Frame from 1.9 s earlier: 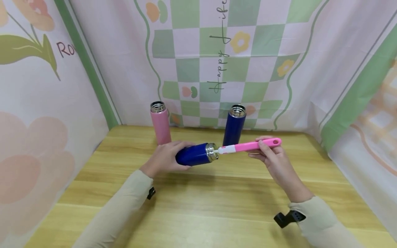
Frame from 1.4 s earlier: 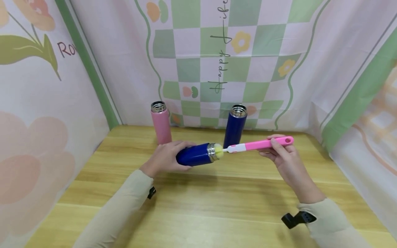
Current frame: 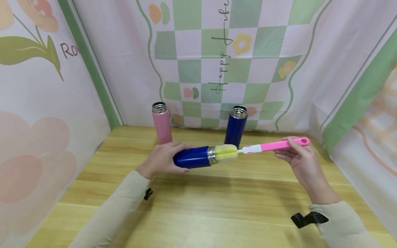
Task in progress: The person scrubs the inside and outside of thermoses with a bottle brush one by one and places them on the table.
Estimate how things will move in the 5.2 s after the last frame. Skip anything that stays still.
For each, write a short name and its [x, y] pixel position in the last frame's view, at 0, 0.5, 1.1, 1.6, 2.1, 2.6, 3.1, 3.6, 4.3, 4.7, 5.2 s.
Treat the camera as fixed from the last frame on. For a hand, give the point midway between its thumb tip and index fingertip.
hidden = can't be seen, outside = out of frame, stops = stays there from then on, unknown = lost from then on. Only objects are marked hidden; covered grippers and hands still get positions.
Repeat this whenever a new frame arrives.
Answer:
pink bottle brush with yellow sponge head: [255, 149] [260, 147] [264, 150] [254, 145] [254, 141] [254, 148] [258, 151] [258, 154] [255, 153] [254, 147] [256, 142]
right hand: [294, 140] [301, 139] [304, 140] [294, 138] [292, 138] [292, 141] [295, 142] [294, 143] [293, 141] [293, 139] [293, 138]

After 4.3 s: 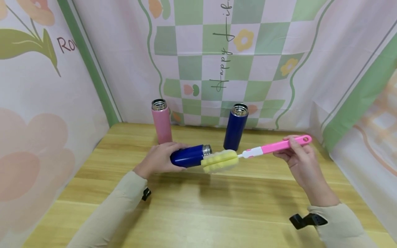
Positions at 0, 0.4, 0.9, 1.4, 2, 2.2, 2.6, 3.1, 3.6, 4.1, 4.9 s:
blue thermos: [185, 158] [187, 160] [188, 160] [188, 158] [186, 153] [185, 153] [186, 152] [187, 152] [191, 154] [193, 155] [190, 147]
pink bottle brush with yellow sponge head: [256, 152] [256, 146] [257, 141] [259, 142] [261, 145] [262, 145] [263, 142] [264, 139] [259, 138] [255, 139] [251, 150]
left hand: [197, 158] [198, 160] [198, 161] [197, 158] [196, 153] [197, 152] [198, 148] [197, 144] [198, 140] [196, 140] [189, 133]
right hand: [295, 141] [294, 138] [295, 138] [295, 138] [296, 140] [298, 140] [301, 139] [303, 138] [299, 138] [293, 139] [288, 147]

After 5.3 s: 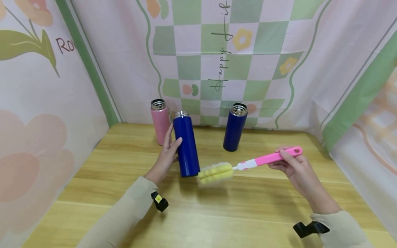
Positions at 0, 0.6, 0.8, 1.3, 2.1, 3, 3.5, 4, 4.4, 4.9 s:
blue thermos: [186, 145] [188, 148] [190, 152] [191, 154] [193, 156] [195, 155] [194, 151] [192, 146] [190, 145] [188, 144]
pink bottle brush with yellow sponge head: [251, 164] [249, 161] [249, 158] [252, 146] [256, 138] [255, 137] [253, 140] [252, 146] [251, 153] [252, 159]
left hand: [184, 130] [187, 134] [190, 136] [195, 140] [199, 145] [198, 145] [196, 141] [192, 136] [189, 135] [187, 134]
right hand: [286, 152] [284, 150] [285, 149] [289, 141] [293, 137] [291, 137] [290, 140] [288, 143] [287, 147] [287, 149]

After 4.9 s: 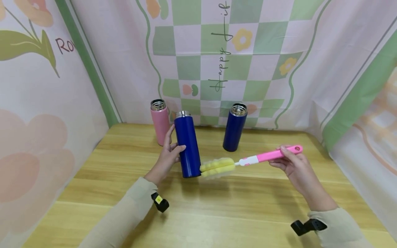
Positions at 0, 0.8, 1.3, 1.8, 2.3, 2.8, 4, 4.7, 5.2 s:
blue thermos: [187, 145] [187, 148] [189, 150] [192, 153] [192, 156] [192, 156] [189, 156] [190, 153] [186, 149]
pink bottle brush with yellow sponge head: [252, 160] [249, 158] [249, 153] [252, 146] [255, 140] [256, 137] [251, 138] [249, 144] [246, 153]
left hand: [187, 134] [190, 138] [194, 139] [196, 141] [197, 143] [197, 143] [196, 142] [194, 139] [188, 135]
right hand: [287, 150] [283, 148] [283, 145] [286, 140] [290, 137] [293, 135] [288, 137] [286, 142] [281, 147]

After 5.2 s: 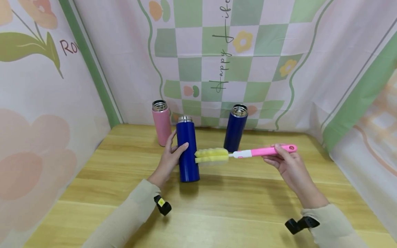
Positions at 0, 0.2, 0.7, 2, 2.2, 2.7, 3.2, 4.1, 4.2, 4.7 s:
blue thermos: [187, 149] [187, 148] [185, 147] [187, 152] [188, 153] [189, 154] [190, 155] stops
pink bottle brush with yellow sponge head: [246, 154] [246, 156] [248, 164] [245, 157] [246, 154] [246, 149] [249, 140] [251, 135] [251, 135] [248, 137]
left hand: [190, 136] [188, 135] [185, 134] [191, 141] [192, 142] [194, 141] stops
right hand: [281, 147] [280, 150] [281, 151] [278, 146] [278, 145] [279, 142] [283, 136] [286, 135] [285, 135] [282, 136]

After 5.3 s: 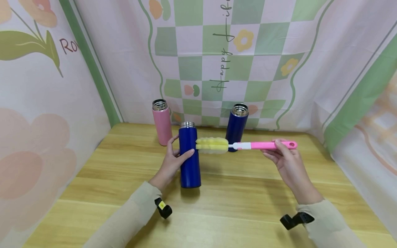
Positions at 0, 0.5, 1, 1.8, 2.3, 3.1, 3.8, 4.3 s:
pink bottle brush with yellow sponge head: [246, 145] [247, 154] [246, 164] [245, 164] [244, 161] [247, 147] [249, 139] [246, 140]
right hand: [281, 142] [281, 147] [279, 152] [278, 152] [276, 149] [280, 142] [284, 137] [282, 139]

